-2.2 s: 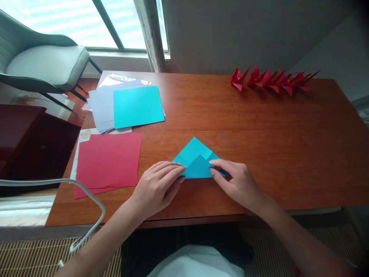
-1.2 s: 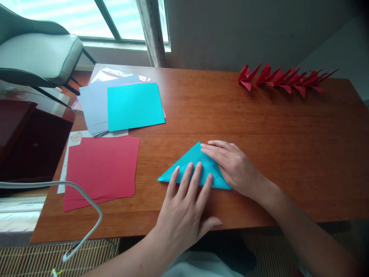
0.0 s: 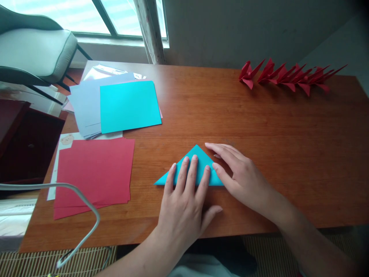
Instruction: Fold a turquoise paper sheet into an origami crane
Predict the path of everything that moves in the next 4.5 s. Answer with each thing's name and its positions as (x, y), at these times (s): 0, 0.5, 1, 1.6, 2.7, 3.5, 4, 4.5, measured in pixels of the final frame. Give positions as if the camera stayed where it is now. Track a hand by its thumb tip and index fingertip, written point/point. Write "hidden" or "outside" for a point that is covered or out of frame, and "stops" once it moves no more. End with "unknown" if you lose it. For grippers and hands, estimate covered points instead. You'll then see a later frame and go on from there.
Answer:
turquoise origami paper sheet: (197, 165) (199, 168) (200, 179) stops
left hand: (221, 206)/(209, 168) (220, 207)/(210, 170) (219, 221)/(215, 184) unknown
right hand: (217, 163)/(204, 147) (218, 163)/(212, 152) (206, 163)/(202, 159) (206, 160)/(205, 164) (205, 159)/(205, 164) (210, 161)/(209, 162) (213, 172)/(203, 162) (204, 163)/(203, 163)

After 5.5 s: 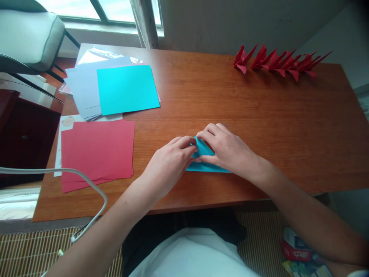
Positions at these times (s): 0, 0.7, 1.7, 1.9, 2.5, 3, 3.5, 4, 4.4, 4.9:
left hand: (195, 156)/(197, 155) (188, 158)/(197, 152) (199, 164)/(199, 150) (199, 163)/(198, 149) (191, 161)/(196, 155) (187, 162)/(194, 158) (188, 159)/(194, 156) (193, 166)/(197, 154) stops
right hand: (197, 159)/(199, 142) (198, 139)/(200, 141) (199, 140)/(200, 140) (200, 140)/(200, 140) (201, 142)/(200, 142) stops

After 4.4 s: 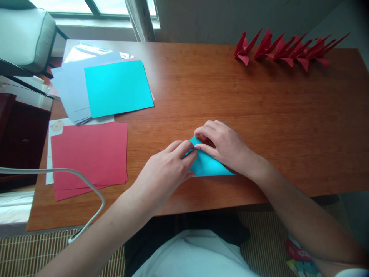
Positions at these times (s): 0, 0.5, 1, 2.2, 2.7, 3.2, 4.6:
turquoise origami paper sheet: (199, 161) (200, 160) (196, 162) (196, 161) (199, 161) (196, 162) (191, 163)
left hand: (193, 170)/(196, 155) (193, 168)/(196, 156) (188, 159)/(197, 155) (191, 166)/(197, 156) (191, 164)/(194, 156) (190, 164)/(195, 157) (185, 169)/(187, 153)
right hand: (196, 144)/(198, 141) (197, 144)/(198, 141) (199, 151)/(196, 142) (195, 173)/(186, 129) (230, 173)/(217, 133) (198, 156)/(199, 157) (199, 163)/(205, 158)

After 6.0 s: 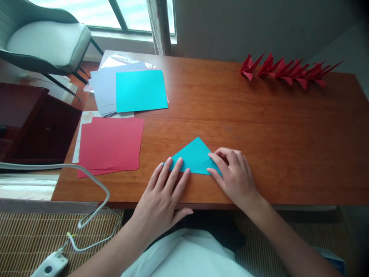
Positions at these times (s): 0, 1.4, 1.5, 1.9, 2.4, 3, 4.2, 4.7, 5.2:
turquoise origami paper sheet: (196, 158) (205, 150) (205, 149) (202, 155) (188, 164) (191, 165) (193, 168) (193, 151) (195, 147)
left hand: (195, 211)/(191, 170) (188, 183)/(177, 155) (190, 183)/(178, 156) (200, 187)/(192, 156) (184, 212)/(189, 180) (181, 188)/(187, 174) (174, 180)/(185, 174) (177, 158)/(180, 153) (205, 179)/(202, 153)
right hand: (210, 168)/(210, 155) (217, 162)/(222, 148) (214, 159)/(220, 146) (211, 178)/(205, 172) (179, 210)/(180, 183) (199, 199)/(196, 176) (213, 181)/(201, 174) (211, 156)/(207, 156) (208, 149)/(205, 143)

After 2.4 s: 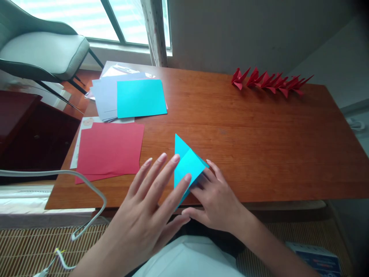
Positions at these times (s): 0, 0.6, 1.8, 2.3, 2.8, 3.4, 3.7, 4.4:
turquoise origami paper sheet: (188, 165) (191, 167) (192, 170) (192, 153) (193, 150) (196, 149) (195, 155) (194, 161)
left hand: (186, 211)/(192, 178) (182, 188)/(187, 175) (175, 182)/(186, 176) (178, 160)/(180, 155) (204, 180)/(200, 155) (210, 182)/(204, 151) (209, 187)/(205, 156) (207, 190)/(206, 165)
right hand: (181, 212)/(181, 185) (199, 201)/(195, 178) (212, 181)/(200, 176) (209, 158)/(206, 158) (206, 151)/(203, 146) (206, 148)/(197, 141) (203, 146)/(197, 139) (198, 145)/(197, 148)

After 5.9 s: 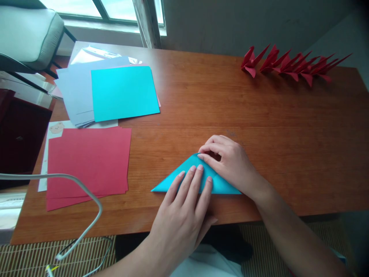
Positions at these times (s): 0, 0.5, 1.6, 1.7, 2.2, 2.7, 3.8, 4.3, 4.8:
right hand: (201, 154)/(200, 157) (201, 153)/(201, 157) (201, 153)/(200, 157) (201, 153)/(200, 157) (201, 153)/(200, 156) (203, 152)/(202, 156) (202, 151)/(200, 156) (210, 150)/(209, 156) (215, 152)/(217, 159)

